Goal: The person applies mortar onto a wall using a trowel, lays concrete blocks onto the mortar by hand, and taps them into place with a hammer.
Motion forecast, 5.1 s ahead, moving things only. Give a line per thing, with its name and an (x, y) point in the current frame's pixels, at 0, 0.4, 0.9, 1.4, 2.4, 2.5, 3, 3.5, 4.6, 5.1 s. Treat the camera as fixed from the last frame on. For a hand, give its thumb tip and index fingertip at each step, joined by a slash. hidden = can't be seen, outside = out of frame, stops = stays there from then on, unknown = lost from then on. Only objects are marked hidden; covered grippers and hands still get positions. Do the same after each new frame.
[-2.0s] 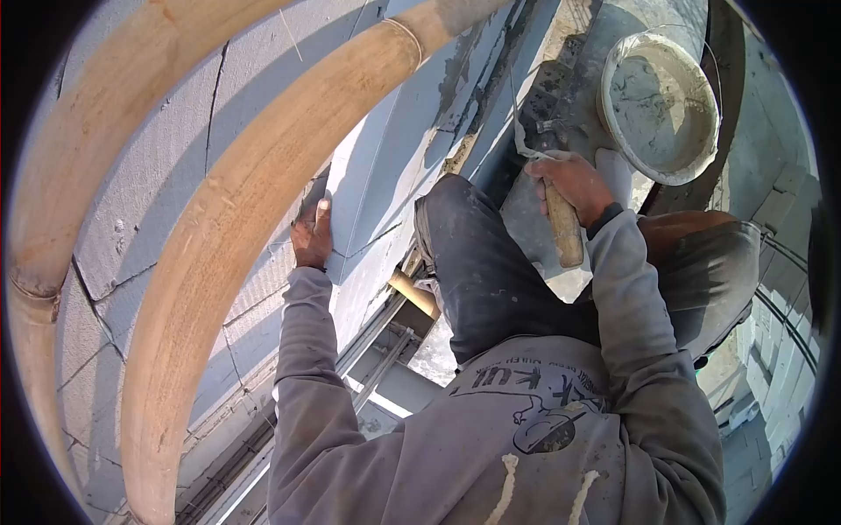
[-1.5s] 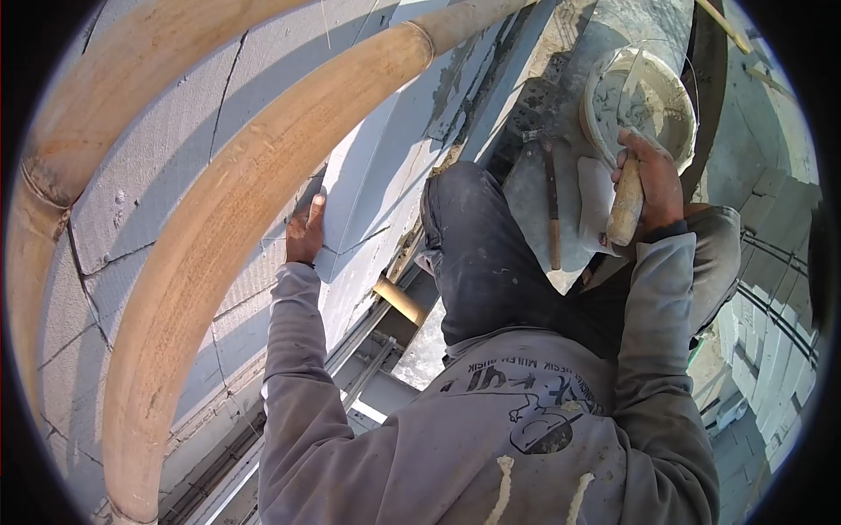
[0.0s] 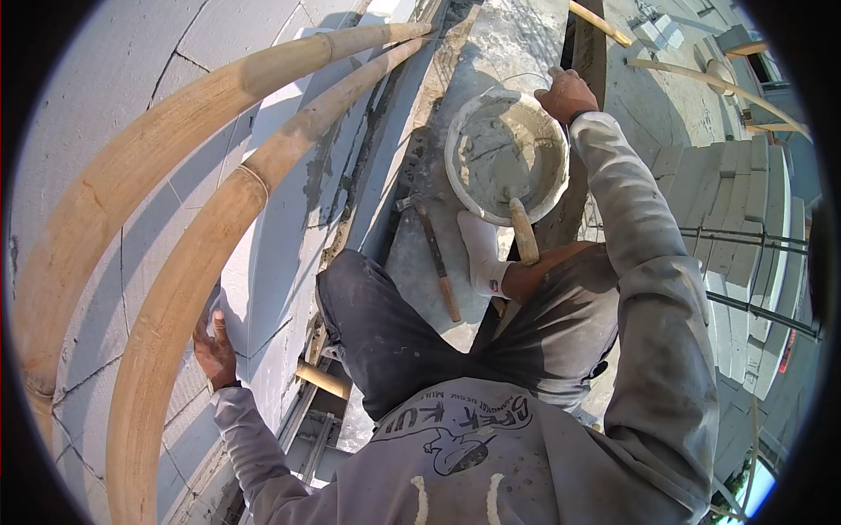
wooden-handled trowel: (516, 207) (516, 207) (516, 207) (516, 207) (516, 207) (516, 207) (516, 207) (516, 207) outside outside
mortar bucket: (506, 156) (505, 161) (511, 152) (547, 106) outside outside outside outside stops
left hand: (221, 317)/(208, 313) (367, 290)/(353, 281) outside unknown
right hand: (539, 93)/(553, 76) (532, 83)/(544, 78) (538, 141)/(544, 147) (589, 73)/(593, 91) outside outside outside outside outside outside

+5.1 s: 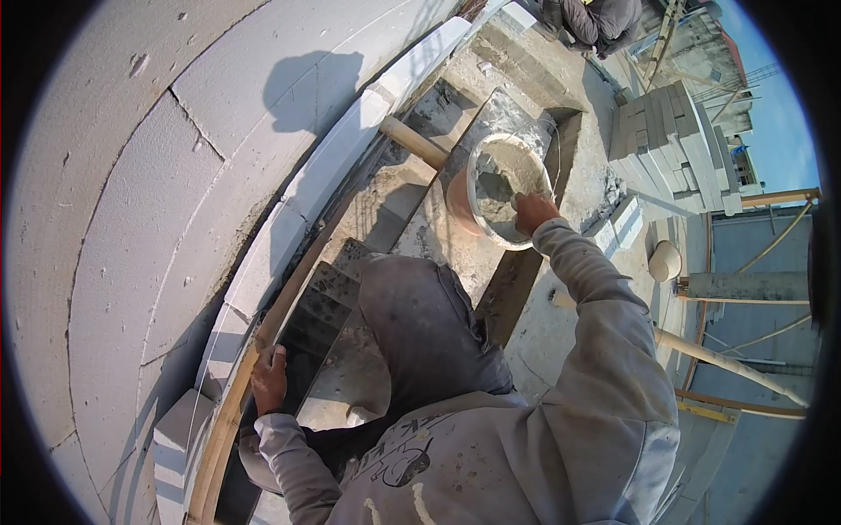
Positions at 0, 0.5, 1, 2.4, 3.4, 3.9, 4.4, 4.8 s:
wooden-handled trowel: (513, 199) (536, 229) (562, 234) (224, 369) (205, 366) (210, 364) (213, 353) (217, 343)
left hand: (280, 349)/(278, 351) (282, 349)/(280, 351) (281, 345)/(281, 348) (312, 377)/(303, 381) (335, 384)/(322, 382) (332, 384)/(315, 379) (333, 378)/(317, 373) (337, 373)/(319, 367)
right hand: (524, 216)/(522, 206) (512, 237)/(515, 243) (524, 239)/(534, 243) (306, 274)/(297, 260) (237, 336)/(219, 332) (217, 361)/(228, 333) (223, 347)/(222, 318) (242, 312)/(243, 284)

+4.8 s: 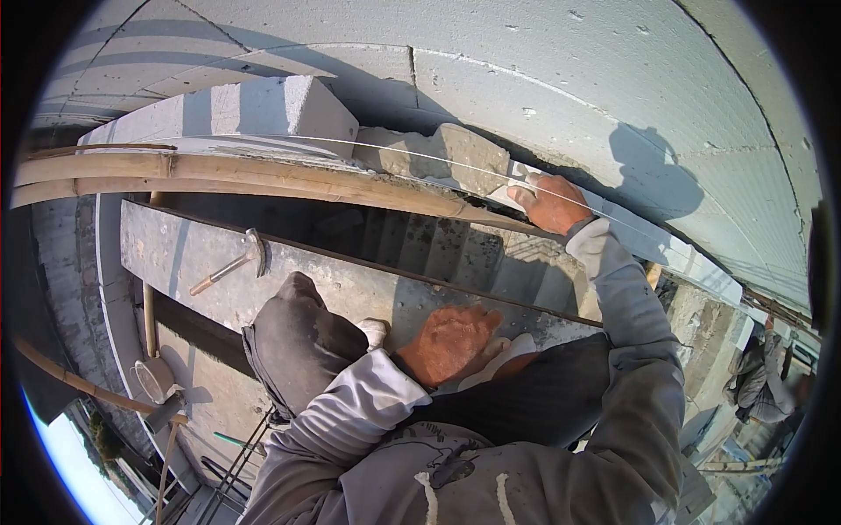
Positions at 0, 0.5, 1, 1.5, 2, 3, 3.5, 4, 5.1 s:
wooden-handled trowel: (497, 177) (465, 175) (440, 172) (419, 174) (465, 196) (575, 236) (672, 441) (638, 421) (623, 430)
left hand: (502, 347)/(496, 320) (502, 346)/(497, 318) (497, 351)/(493, 322) (495, 358)/(496, 327) (505, 353)/(505, 320) (515, 326)/(510, 298) (534, 317)/(528, 292) (540, 301)/(533, 278) (549, 305)/(540, 283)
right hand: (513, 194)/(533, 185) (502, 206)/(500, 177) (463, 216)/(469, 191) (442, 218)/(443, 199) (488, 243)/(487, 214) (590, 293)/(598, 266) (656, 469)/(664, 464) (630, 433)/(631, 432) (612, 439)/(605, 441)

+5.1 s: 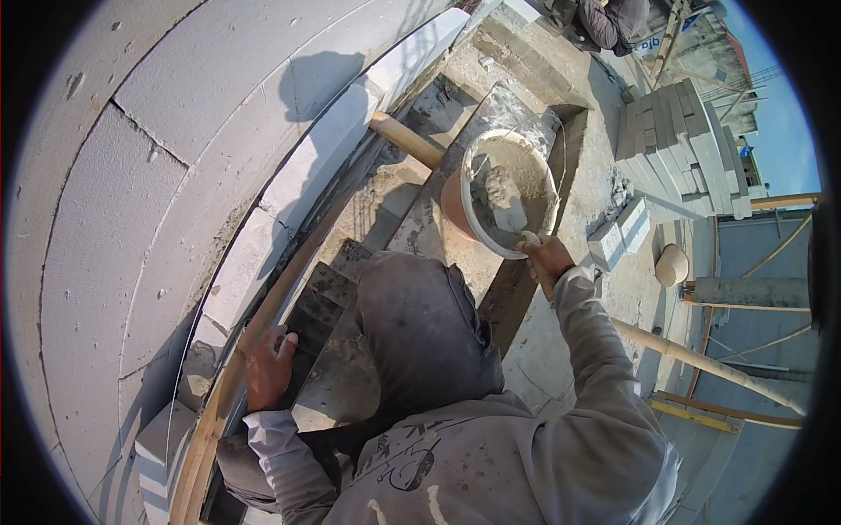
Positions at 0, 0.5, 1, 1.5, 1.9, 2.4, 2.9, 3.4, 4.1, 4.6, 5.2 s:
wooden-handled trowel: (519, 226) (526, 226) (382, 195) (309, 174) (251, 242) (315, 223) (257, 300) (256, 339) (309, 301) (318, 247) (290, 297)
left hand: (292, 337)/(282, 330) (287, 342)/(275, 334) (288, 358)/(273, 349) (296, 379)/(281, 371) (292, 381)/(278, 374) (344, 380)/(330, 365) (351, 382)/(338, 370) (361, 391)/(350, 377) (359, 390)/(348, 373) (362, 386)/(348, 369) (392, 418)/(381, 408)
right hand: (521, 246)/(524, 250) (530, 251)/(530, 253) (416, 211)/(416, 208) (331, 179)/(317, 165) (275, 231)/(254, 233) (321, 230)/(327, 234) (260, 315)/(273, 318) (269, 355)/(277, 337) (323, 314)/(334, 297) (311, 274)/(328, 265) (296, 339)/(302, 318)

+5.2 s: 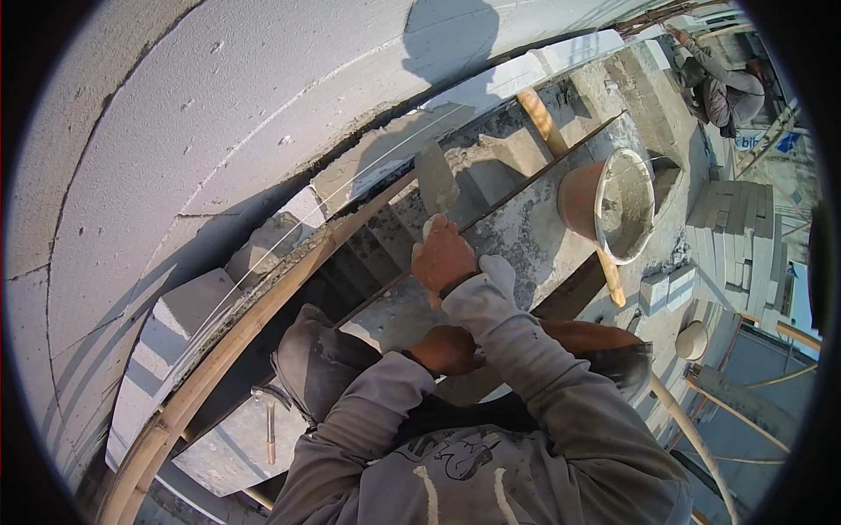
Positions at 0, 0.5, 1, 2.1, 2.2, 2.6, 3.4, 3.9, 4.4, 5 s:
wooden-handled trowel: (438, 203) (394, 223) (424, 232) (645, 211) (630, 199) (627, 213) (623, 243) (637, 243) (390, 166) (335, 206)
left hand: (484, 359)/(469, 348) (482, 363)/(478, 342) (486, 353)/(482, 334) (471, 316)/(455, 311) (468, 316)/(451, 312) (468, 305)/(452, 299) (464, 298)/(450, 290) (448, 294)/(431, 282) (446, 306)/(429, 297) (452, 308)/(436, 295)
right hand: (423, 247)/(440, 229) (407, 252)/(415, 239) (434, 257)/(443, 250) (653, 222)/(652, 222) (635, 210)/(634, 212) (636, 227)/(637, 225) (625, 254)/(617, 262) (639, 259)/(633, 260) (429, 178)/(423, 160) (368, 210)/(349, 195)

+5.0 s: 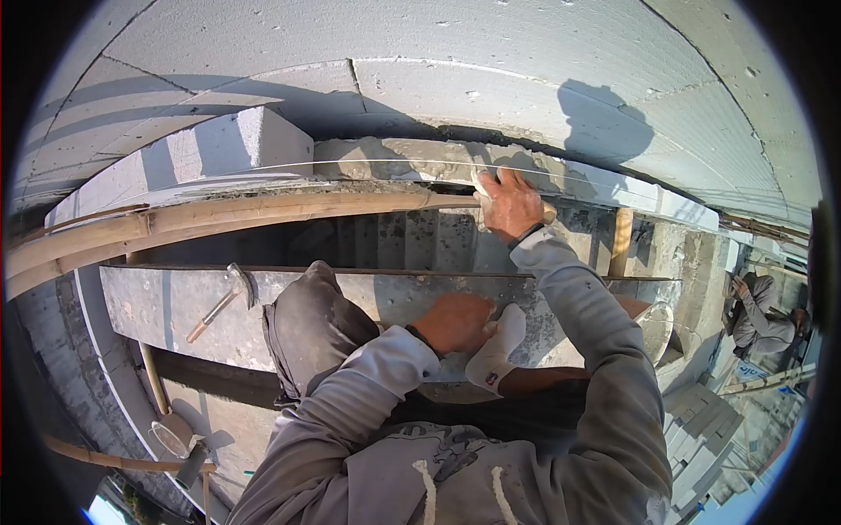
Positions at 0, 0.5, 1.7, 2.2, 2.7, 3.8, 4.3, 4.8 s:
wooden-handled trowel: (467, 177) (474, 187) (677, 368) (655, 333) (645, 366) (657, 299) (656, 229) (655, 235)
left hand: (497, 329)/(486, 310) (506, 332)/(498, 309) (518, 294)/(505, 276) (521, 272)/(509, 257) (527, 275)/(516, 259) stops
right hand: (489, 203)/(485, 179) (488, 211)/(503, 203) (672, 392)/(680, 391) (657, 348)/(657, 347) (644, 377)/(641, 380) (655, 332)/(658, 324) (658, 257)/(660, 244) (657, 254)/(660, 247)

